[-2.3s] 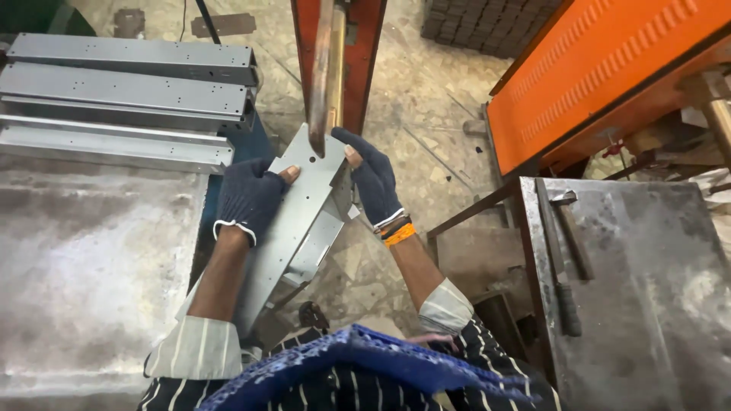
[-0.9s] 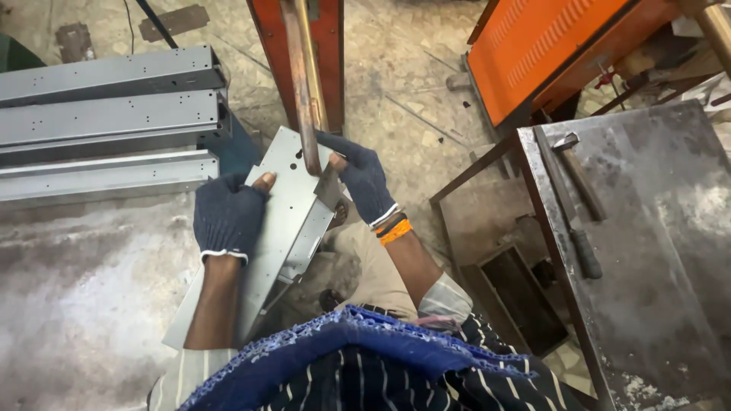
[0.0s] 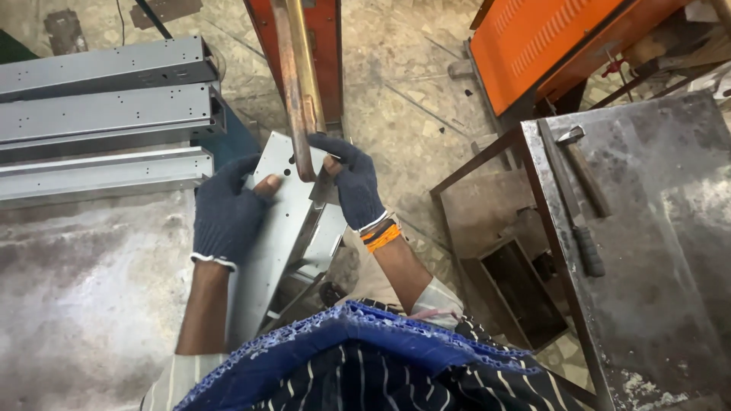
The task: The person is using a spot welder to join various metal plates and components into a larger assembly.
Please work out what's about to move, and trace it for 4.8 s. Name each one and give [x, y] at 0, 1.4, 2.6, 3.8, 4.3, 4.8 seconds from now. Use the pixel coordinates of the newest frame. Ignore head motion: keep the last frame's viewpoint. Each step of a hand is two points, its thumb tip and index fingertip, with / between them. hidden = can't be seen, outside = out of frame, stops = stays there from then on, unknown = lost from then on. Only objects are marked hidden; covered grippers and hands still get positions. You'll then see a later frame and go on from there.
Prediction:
small flat metal strip: [321, 185] hidden [324, 185] [335, 158] [335, 157] hidden
left hand: [277, 177]/[255, 159] [285, 177]/[268, 159] [285, 178]/[269, 166] stops
right hand: [323, 155]/[311, 139] [302, 181]/[325, 146] [329, 161]/[318, 145] [330, 155]/[320, 143] [328, 159]/[320, 145] [299, 205]/[321, 148]

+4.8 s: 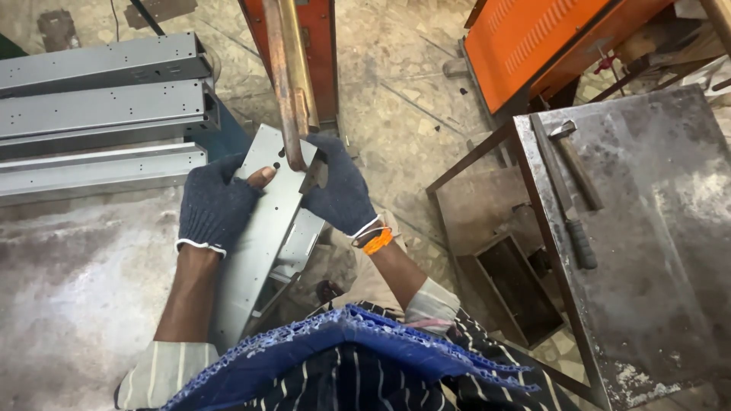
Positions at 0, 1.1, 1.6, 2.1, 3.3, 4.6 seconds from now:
grey sheet-metal frame assembly: [263, 242] [263, 239] [264, 240] [270, 223] [237, 220] [405, 321]
left hand: [271, 173]/[256, 159] [270, 168]/[255, 158] [271, 171]/[255, 156] [272, 149]/[260, 146] [262, 146]/[250, 148] [437, 239]/[429, 235]
right hand: [287, 196]/[308, 140] [289, 184]/[311, 139] [287, 187]/[313, 142] [298, 171]/[319, 129] [322, 209]/[321, 157] [477, 238]/[465, 223]

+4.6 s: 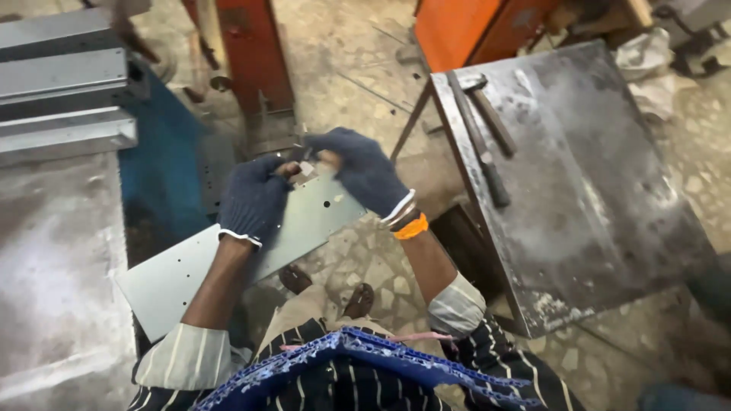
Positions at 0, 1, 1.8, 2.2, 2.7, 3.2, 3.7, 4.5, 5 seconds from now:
grey sheet-metal frame assembly: [257, 245] [339, 151] hidden outside outside outside outside [528, 28] [528, 28]
long flat file with black handle: [476, 139] [476, 139] [476, 139] [476, 139] [476, 139] [476, 139] [476, 139] [466, 129] [447, 123]
small flat metal strip: [295, 155] [212, 21] [399, 102] [450, 103] [485, 101] [477, 102] [485, 110] [432, 93] [388, 98]
left hand: [293, 166]/[293, 168] [234, 21]/[248, 41] [413, 111]/[394, 143] [466, 112]/[469, 130] [497, 106]/[486, 132] [486, 110]/[487, 122] [498, 116]/[484, 138] [450, 91]/[442, 119] [402, 99]/[409, 107]
right hand: [328, 162]/[314, 146] [387, 180]/[401, 193] [538, 93]/[563, 121] [601, 76]/[625, 91] [627, 83]/[655, 78] [669, 79]/[695, 68] [681, 81]/[699, 72] [461, 175]/[471, 168] [435, 164]/[438, 159]

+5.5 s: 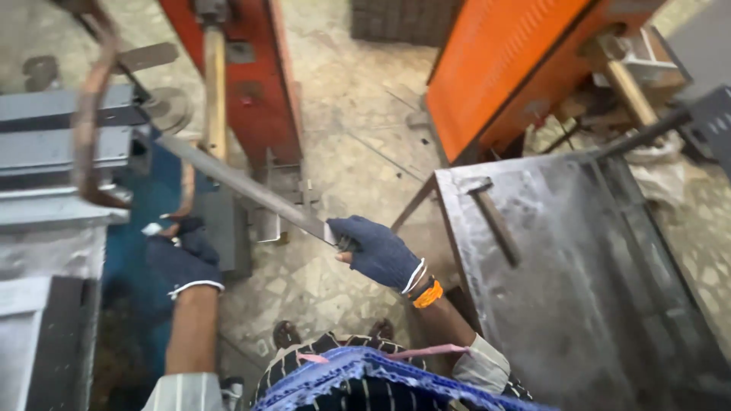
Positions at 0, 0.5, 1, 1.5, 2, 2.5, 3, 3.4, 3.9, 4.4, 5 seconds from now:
long flat file with black handle: [274, 203] [197, 219] [158, 216] [116, 242] [90, 228] [66, 203] [98, 208] [164, 249] [383, 235] [467, 232] [475, 238]
small flat metal strip: [153, 229] [98, 215] [57, 223] [8, 247] outside outside outside [52, 259] [308, 234] [358, 235] [335, 237]
left hand: [176, 227]/[189, 228] [115, 202]/[132, 213] [78, 201]/[92, 228] [36, 230]/[61, 246] [5, 220]/[20, 239] [0, 218]/[27, 235] [16, 277]/[47, 285] [96, 260]/[128, 266] [303, 236]/[320, 237] [370, 236]/[372, 251] [343, 240]/[353, 243]
right hand: [340, 257]/[334, 222] [292, 241]/[267, 207] [256, 221]/[234, 196] [204, 247]/[169, 227] [187, 234]/[159, 216] [185, 190]/[177, 185] [177, 202]/[170, 187] [238, 254]/[232, 232] [424, 273]/[426, 253] [479, 270]/[485, 261] [422, 252]/[426, 240]

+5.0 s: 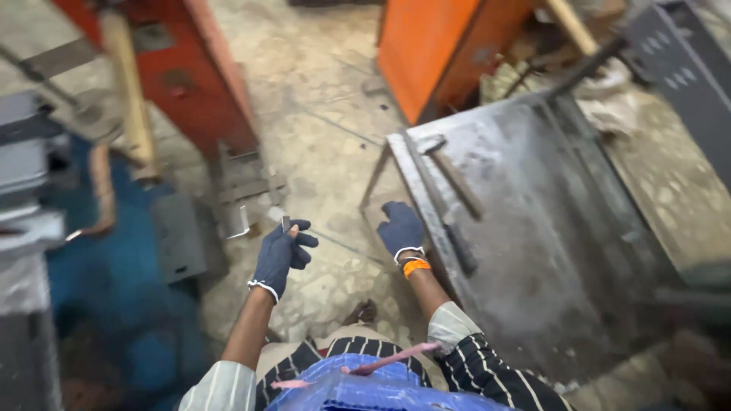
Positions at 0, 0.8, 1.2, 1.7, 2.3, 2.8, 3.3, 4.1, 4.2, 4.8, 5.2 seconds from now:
grey sheet-metal frame assembly: [23, 365] outside outside [31, 393] [249, 338] [215, 357] [66, 383] outside outside outside outside
small flat metal strip: [286, 225] [42, 382] [60, 341] [240, 261] [241, 290] [148, 333] [69, 332] [43, 256] [39, 253] [47, 245] [54, 241]
left hand: [295, 226]/[307, 228] [36, 381]/[35, 398] [63, 346]/[61, 355] [239, 274]/[243, 262] [261, 291]/[272, 282] [172, 330]/[183, 307] [76, 342]/[91, 325] [40, 261]/[43, 236] [41, 252]/[46, 224] [85, 246]/[77, 212] [89, 242]/[78, 209]
right hand: [383, 222]/[385, 209] [171, 300]/[163, 285] [174, 300]/[172, 284] [264, 263]/[255, 253] [284, 257]/[273, 248] [253, 280]/[246, 272] [160, 271]/[162, 261] [121, 307]/[89, 222] [119, 308]/[88, 223] [89, 292]/[82, 223] [94, 292]/[82, 224]

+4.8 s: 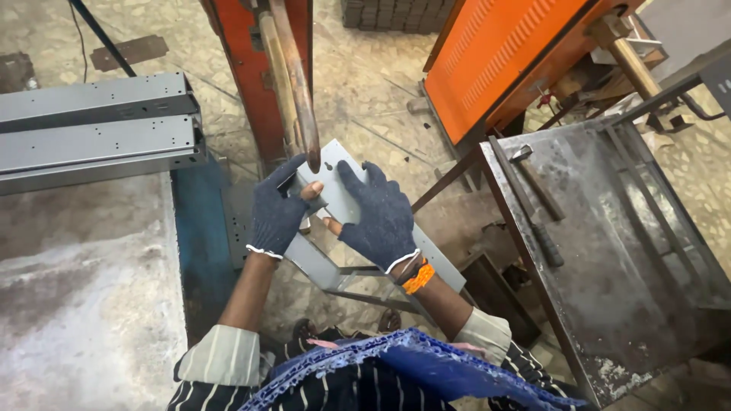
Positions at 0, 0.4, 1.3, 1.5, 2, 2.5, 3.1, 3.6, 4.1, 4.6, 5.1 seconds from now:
grey sheet-metal frame assembly: [365, 240] [365, 241] [367, 241] [366, 241] [375, 239] [374, 242] [380, 240] [384, 233] stops
left hand: [321, 186]/[309, 159] [320, 184]/[307, 157] [320, 184]/[310, 154] [318, 185]/[308, 156] [314, 187]/[304, 157] [301, 181]/[300, 163] [300, 179]/[298, 164] [303, 176]/[301, 162] [302, 178]/[298, 159] [330, 214]/[301, 165] [334, 184]/[303, 168]
right hand: [328, 224]/[342, 163] [329, 225]/[340, 164] [334, 228]/[342, 165] [330, 228]/[340, 167] [337, 227]/[343, 164] [347, 234]/[345, 167] stops

